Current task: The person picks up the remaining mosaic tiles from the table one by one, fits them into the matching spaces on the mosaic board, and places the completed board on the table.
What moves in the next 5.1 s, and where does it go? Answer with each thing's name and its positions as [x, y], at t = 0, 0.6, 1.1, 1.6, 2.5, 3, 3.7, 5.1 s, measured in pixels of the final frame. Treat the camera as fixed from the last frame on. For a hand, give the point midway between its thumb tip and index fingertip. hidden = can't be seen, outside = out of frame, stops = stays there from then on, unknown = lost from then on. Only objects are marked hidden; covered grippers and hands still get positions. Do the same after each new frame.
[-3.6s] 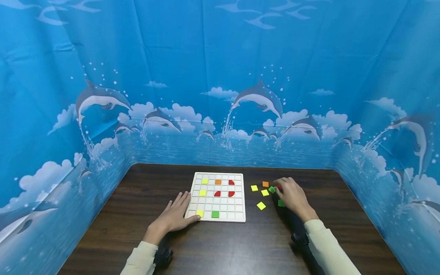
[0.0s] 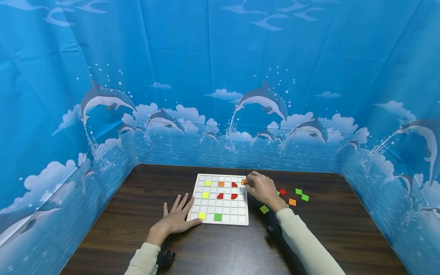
orange square tile: [244, 182] [236, 181] [231, 183] [228, 184] stops
right hand: [240, 186] [232, 185] [226, 186] [223, 186] [223, 188] [224, 189] [231, 188] [278, 200]

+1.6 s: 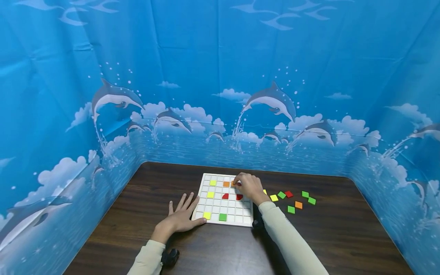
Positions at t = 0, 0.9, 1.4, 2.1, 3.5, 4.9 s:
right hand: [229, 186] [228, 188] [229, 189] [237, 188] [284, 202] [296, 210]

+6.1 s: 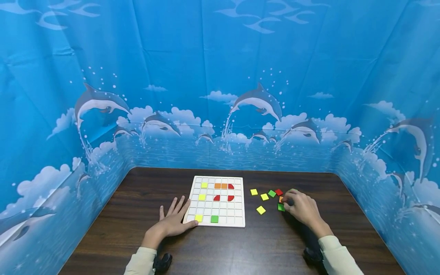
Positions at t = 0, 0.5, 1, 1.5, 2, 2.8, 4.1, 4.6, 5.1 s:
orange square tile: [282, 199] [273, 196] [263, 193] [252, 191] [246, 190] [237, 192] [230, 191] stops
right hand: [279, 204] [269, 200] [259, 198] [250, 195] [242, 194] [232, 194] [226, 194] stops

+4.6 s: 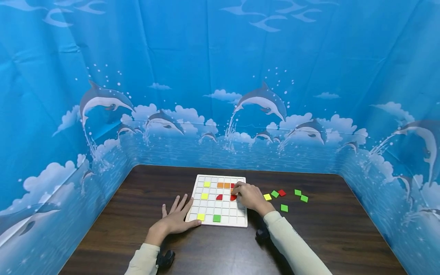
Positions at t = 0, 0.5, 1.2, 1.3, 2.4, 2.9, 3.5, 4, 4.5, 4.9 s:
right hand: [229, 195] [230, 194] [239, 194] [241, 194] [273, 194] [278, 193] [278, 197] stops

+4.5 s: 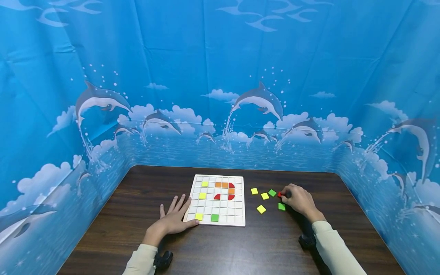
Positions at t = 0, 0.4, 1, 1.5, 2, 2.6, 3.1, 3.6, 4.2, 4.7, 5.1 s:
red square tile: [280, 195] [279, 195] [274, 193] [266, 191] [256, 191] [246, 191] [236, 192] [229, 192] [224, 196] stops
right hand: [277, 197] [276, 197] [271, 196] [262, 195] [253, 195] [242, 194] [232, 195] [225, 195] [219, 198] stops

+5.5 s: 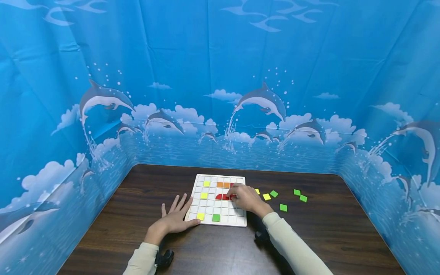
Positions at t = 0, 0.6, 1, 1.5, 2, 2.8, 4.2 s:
yellow square tile: [257, 191] [257, 191] [257, 191] [257, 191] [257, 191] [256, 191] [240, 192]
right hand: [224, 198] [232, 196] [240, 193] [250, 191] [252, 192] [252, 194] [237, 194]

